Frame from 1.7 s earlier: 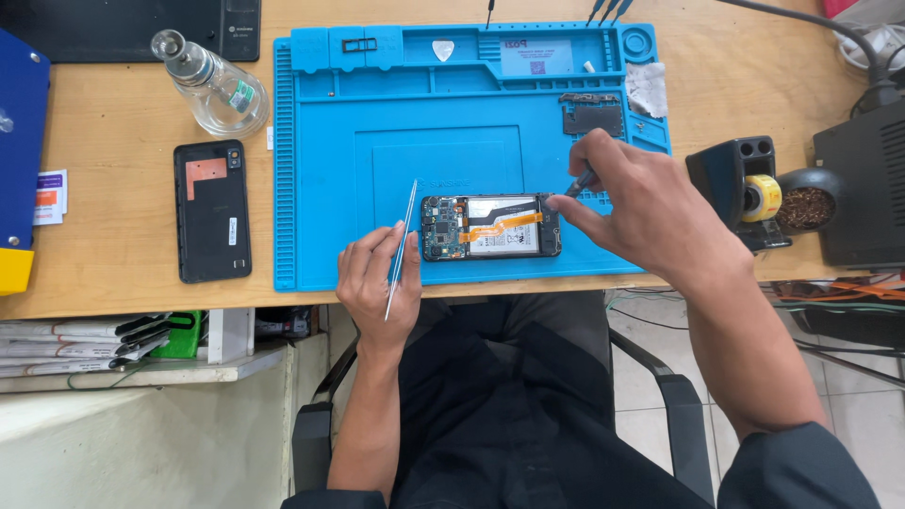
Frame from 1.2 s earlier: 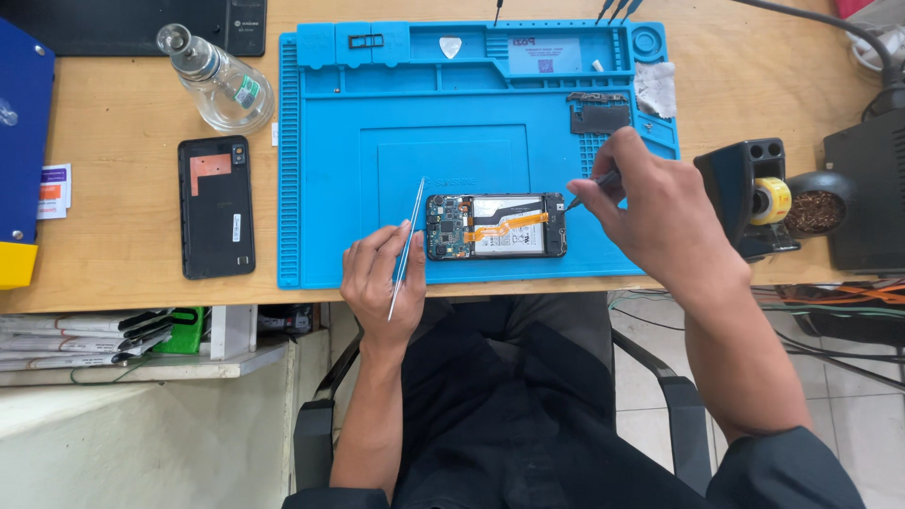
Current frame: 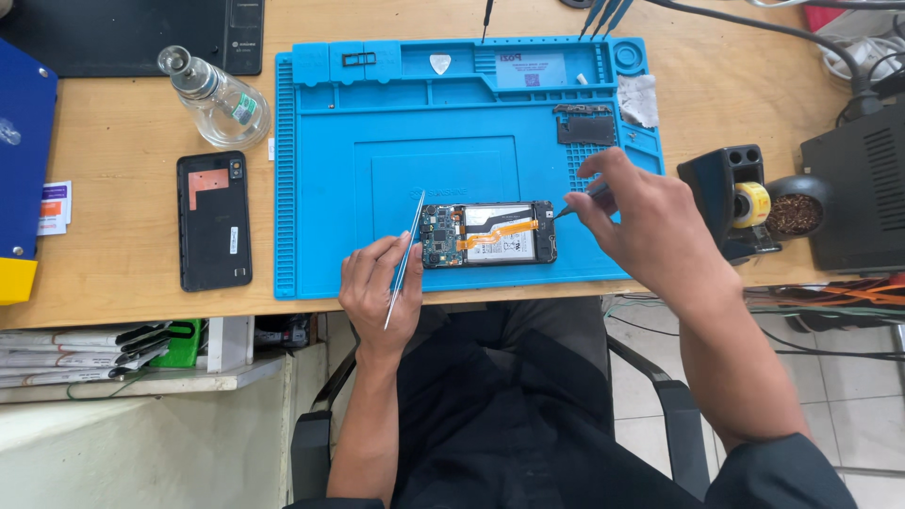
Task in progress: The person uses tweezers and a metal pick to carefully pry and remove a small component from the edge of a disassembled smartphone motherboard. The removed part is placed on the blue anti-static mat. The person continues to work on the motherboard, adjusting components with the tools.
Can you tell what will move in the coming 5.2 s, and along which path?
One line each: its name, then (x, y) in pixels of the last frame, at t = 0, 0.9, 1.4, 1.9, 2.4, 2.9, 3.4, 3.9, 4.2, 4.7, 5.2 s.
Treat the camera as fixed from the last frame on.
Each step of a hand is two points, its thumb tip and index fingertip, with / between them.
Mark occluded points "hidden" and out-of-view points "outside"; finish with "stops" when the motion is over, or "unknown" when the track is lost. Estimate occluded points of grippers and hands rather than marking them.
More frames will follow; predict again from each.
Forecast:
metal tweezers: (404, 260) (424, 266) (462, 284) (469, 285) (507, 276) (516, 271) (519, 274) (522, 274) (521, 275) (524, 279) (525, 282)
left hand: (420, 247)/(408, 236) (443, 254)/(434, 243) (481, 274)/(472, 263) (489, 275)/(481, 265) (527, 268)/(519, 257) (536, 264)/(530, 254) (539, 266)/(533, 253) (538, 265)/(535, 255) (537, 265)/(533, 258) (541, 269)/(533, 259) (541, 268)/(537, 264)
right hand: (572, 201)/(587, 177) (570, 207)/(594, 181) (561, 221)/(587, 175) (575, 220)/(582, 186) (591, 217)/(590, 189) (574, 213)/(592, 185) (575, 208)/(592, 183) (580, 206)/(591, 186) (582, 208)/(591, 189) (563, 219)/(587, 191) (575, 211)/(579, 200)

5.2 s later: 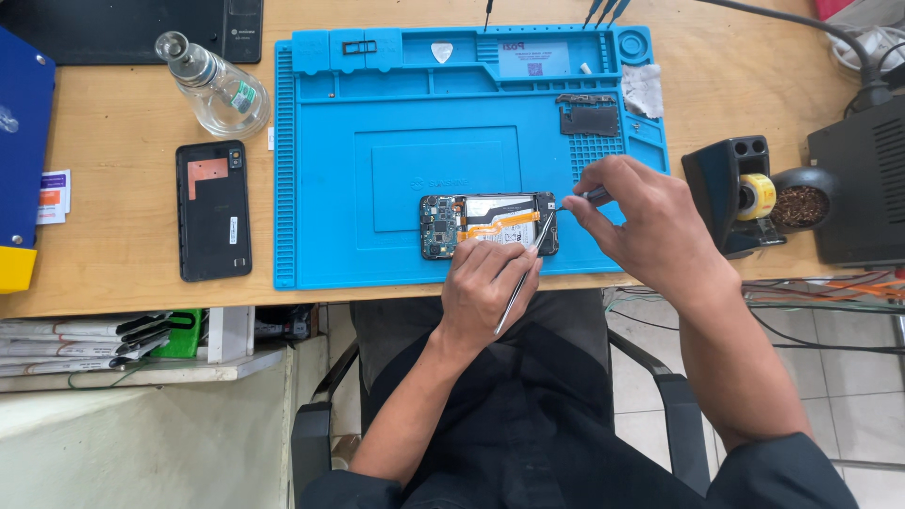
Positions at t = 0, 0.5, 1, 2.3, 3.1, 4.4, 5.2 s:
metal tweezers: (525, 273) (526, 275) (528, 276) (529, 275) (528, 275) (537, 282) (638, 235)
gray precision screwdriver (metal pick): (591, 195) (591, 194) (591, 191) (590, 186) (590, 190) (720, 222) (712, 231)
left hand: (541, 259)/(537, 255) (541, 260)/(536, 257) (540, 260)/(535, 259) (542, 260)/(533, 264) (543, 262)/(534, 261) (555, 271)/(547, 263) (659, 226)/(650, 218)
right hand: (576, 202)/(580, 190) (576, 202)/(579, 188) (573, 195)/(582, 184) (573, 194)/(574, 172) (571, 203)/(572, 183) (711, 216)/(753, 239) (702, 228)/(736, 247)

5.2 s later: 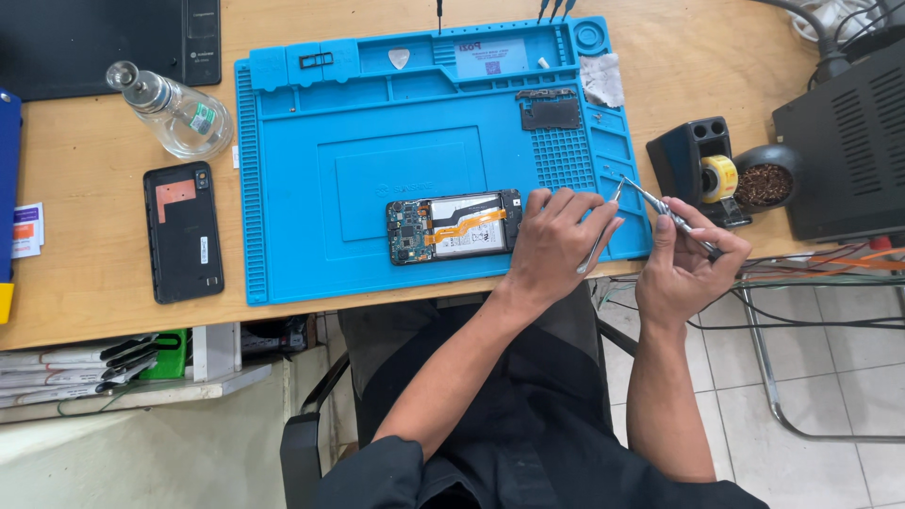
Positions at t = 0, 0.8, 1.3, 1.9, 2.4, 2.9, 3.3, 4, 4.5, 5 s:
metal tweezers: (601, 228) (600, 230) (599, 230) (600, 229) (601, 230) (466, 297) (441, 305) stops
gray precision screwdriver (metal pick): (673, 218) (674, 221) (672, 218) (676, 222) (678, 233) (656, 234) (602, 233) (560, 213) (554, 212) (551, 212)
left hand: (620, 217)/(612, 209) (619, 221)/(615, 210) (619, 222)/(614, 208) (618, 221)/(614, 208) (619, 226)/(615, 211) (485, 285)/(477, 278) (457, 289)/(454, 281) stops
right hand: (664, 216)/(696, 233) (668, 219)/(701, 239) (664, 219)/(697, 236) (672, 224)/(703, 242) (675, 233)/(724, 241) (635, 229)/(703, 215) (581, 236)/(639, 195) (543, 225)/(578, 176) (541, 223)/(567, 176) (540, 226)/(537, 208)

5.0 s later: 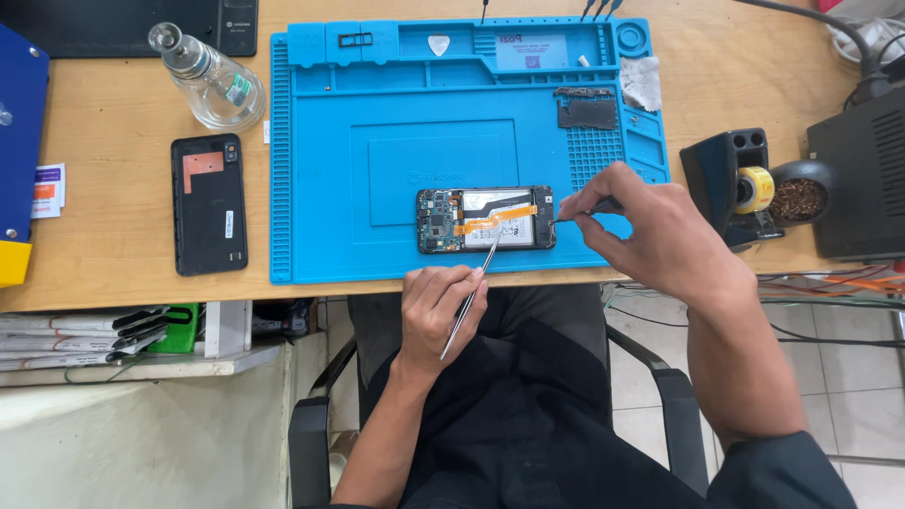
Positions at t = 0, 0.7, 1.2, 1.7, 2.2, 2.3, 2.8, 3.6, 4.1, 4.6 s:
metal tweezers: (471, 296) (472, 295) (472, 295) (475, 299) (480, 298) (480, 297) (481, 298) (504, 285) stops
left hand: (484, 280)/(483, 280) (486, 281)/(480, 279) (486, 282)/(481, 278) (493, 282)/(489, 278) (496, 280)/(492, 277) (496, 281)/(492, 276) (499, 282)/(495, 276) (519, 275)/(517, 269) (522, 276)/(519, 268) (527, 275)/(522, 266)
right hand: (580, 223)/(580, 204) (556, 223)/(585, 196) (574, 216)/(572, 203) (555, 216)/(584, 197) (575, 213)/(584, 200) (566, 213)/(590, 188) (576, 219)/(569, 207) (562, 205)/(588, 183) (556, 224)/(576, 195) (583, 218)/(584, 199)

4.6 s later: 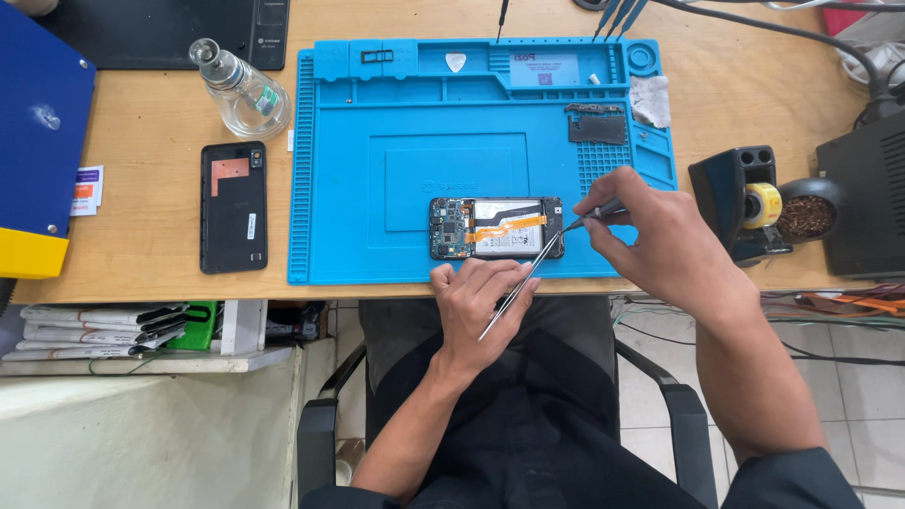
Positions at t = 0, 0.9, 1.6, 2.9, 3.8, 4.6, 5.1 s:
metal tweezers: (519, 286) (532, 288) (531, 293) stops
gray precision screwdriver (metal pick): (597, 213) (599, 208) (598, 214) (594, 215) (601, 225) (628, 230) (694, 241)
left hand: (535, 280)/(530, 271) (549, 280)/(545, 267) (544, 283)/(542, 271) (546, 283)/(546, 279) (548, 287)/(548, 279) (547, 286)/(547, 276) (545, 288)/(538, 277)
right hand: (591, 225)/(592, 207) (596, 220)/(600, 196) (576, 233)/(592, 207) (576, 226)/(577, 209) (590, 236)/(594, 226) (617, 232)/(644, 225) (682, 238)/(732, 244)

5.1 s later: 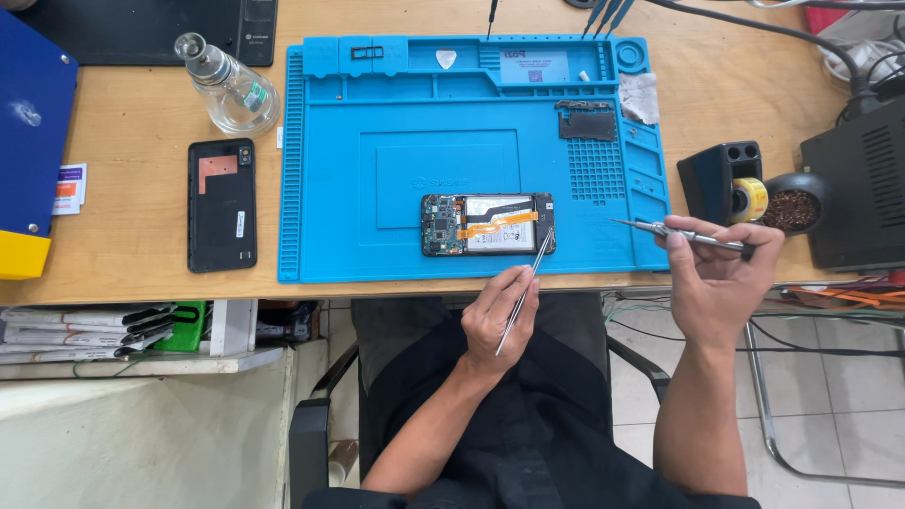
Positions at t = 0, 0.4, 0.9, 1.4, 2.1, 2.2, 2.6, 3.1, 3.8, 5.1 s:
metal tweezers: (523, 293) (523, 291) (522, 292) (525, 291) (525, 291) (525, 292) (526, 292) (527, 293) (528, 294) (570, 285)
gray precision screwdriver (metal pick): (684, 235) (629, 239) (627, 237) (620, 234) (594, 225) (589, 220) (581, 211) (587, 215) (587, 216) (717, 255)
left hand: (538, 283)/(531, 272) (537, 281)/(535, 269) (536, 281)/(534, 269) (538, 282)/(536, 270) (538, 281)/(538, 269) (537, 281)/(538, 269) (538, 283)/(539, 272) (539, 284)/(539, 276) (540, 283)/(540, 275) (584, 279)/(582, 266)
right hand: (673, 232)/(721, 237) (619, 240)/(657, 240) (619, 239)/(656, 238) (610, 235)/(646, 235) (589, 232)/(599, 223) (573, 225)/(581, 211) (576, 219)/(580, 201) (574, 224)/(577, 211) (574, 227)/(582, 212) (722, 249)/(751, 282)

